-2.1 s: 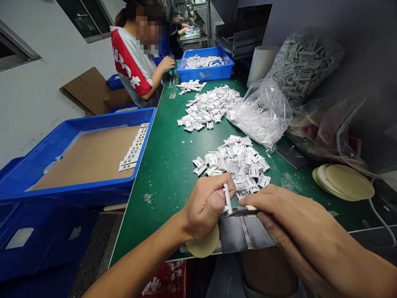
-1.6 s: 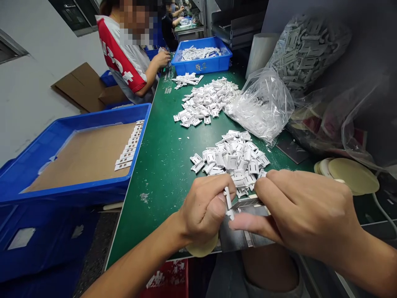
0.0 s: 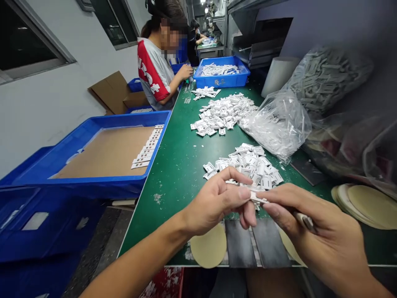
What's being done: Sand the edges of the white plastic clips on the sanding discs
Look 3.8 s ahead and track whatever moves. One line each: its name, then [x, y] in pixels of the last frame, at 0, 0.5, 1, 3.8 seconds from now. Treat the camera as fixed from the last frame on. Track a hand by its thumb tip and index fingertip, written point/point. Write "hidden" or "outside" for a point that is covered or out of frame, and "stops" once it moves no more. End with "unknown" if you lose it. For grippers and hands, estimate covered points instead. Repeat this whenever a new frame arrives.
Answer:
wooden-handled scraper knife: [303, 220] [305, 223] [282, 219] [318, 213]
white plastic clip: [256, 197] [261, 201] [237, 205] outside
left hand: [251, 189]/[250, 187] [246, 186]/[250, 197] [233, 179]/[237, 203] outside
right hand: [265, 209]/[257, 202] [267, 209]/[259, 203] [277, 217]/[268, 216] outside/[333, 284]

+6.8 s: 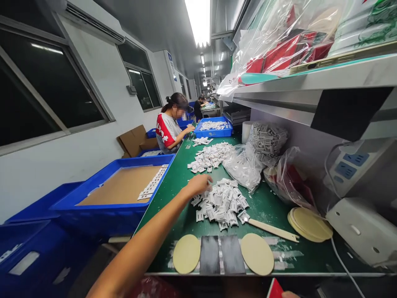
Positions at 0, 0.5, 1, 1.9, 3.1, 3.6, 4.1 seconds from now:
red sanding block: hidden hidden outside hidden outside [223, 265] [218, 280]
white plastic clip: hidden [192, 191] [172, 289] [173, 297] outside outside [181, 297]
left hand: [210, 181]/[209, 177] [192, 195]/[194, 191] [167, 290]/[179, 275] outside/[169, 279] outside outside outside/[177, 291]

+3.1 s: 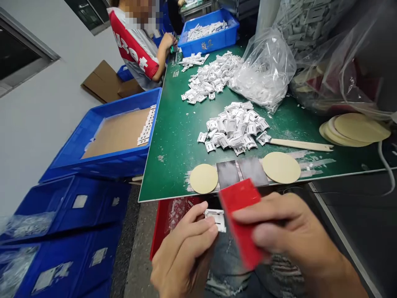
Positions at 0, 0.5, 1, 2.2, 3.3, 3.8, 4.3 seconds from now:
red sanding block: [245, 222] [260, 187] [262, 204] [225, 244] [261, 218] [256, 195] [258, 189]
white plastic clip: [215, 219] [211, 220] [213, 218] hidden [219, 240] [213, 241] [206, 243]
left hand: [215, 228]/[221, 227] [215, 220]/[206, 222] [213, 220]/[207, 214] unknown
right hand: [246, 190]/[234, 178] [259, 191]/[251, 175] [269, 204]/[261, 192] [248, 253]/[229, 247] [268, 213]/[251, 208] [245, 219]/[235, 201] [253, 196]/[245, 177]

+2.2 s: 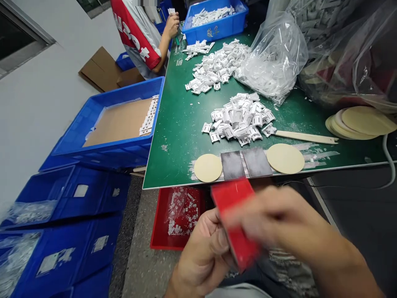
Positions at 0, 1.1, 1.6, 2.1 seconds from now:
red sanding block: [238, 222] [270, 201] [265, 181] [264, 177]
white plastic clip: hidden [226, 223] [220, 224] [214, 225]
right hand: [262, 229]/[243, 224] [277, 197]/[260, 192] [254, 203]/[243, 187] [260, 183]/[251, 166]

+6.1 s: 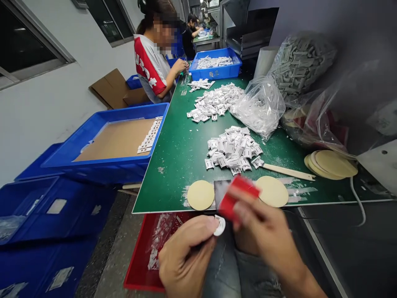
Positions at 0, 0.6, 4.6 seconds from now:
red sanding block: hidden [251, 220] [238, 237]
white plastic clip: [219, 225] [214, 224] [206, 244]
left hand: [216, 236]/[217, 232] [214, 231]/[203, 229] [201, 251]/[193, 247]

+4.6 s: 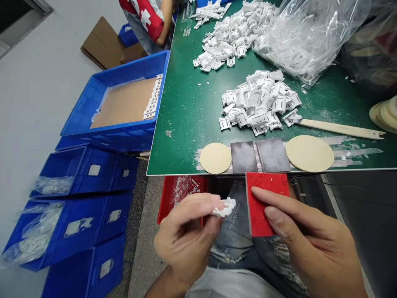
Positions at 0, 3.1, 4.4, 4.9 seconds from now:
red sanding block: [268, 204] [278, 198] [270, 166] [287, 210]
white plastic clip: [224, 208] [195, 173] [219, 213] [215, 204]
left hand: [217, 214]/[209, 211] [194, 174]/[193, 167] [222, 212]/[196, 212] [214, 194]/[215, 191]
right hand: [264, 210]/[258, 193] [279, 196]/[268, 184] [254, 198]/[245, 183] [295, 232]/[278, 208]

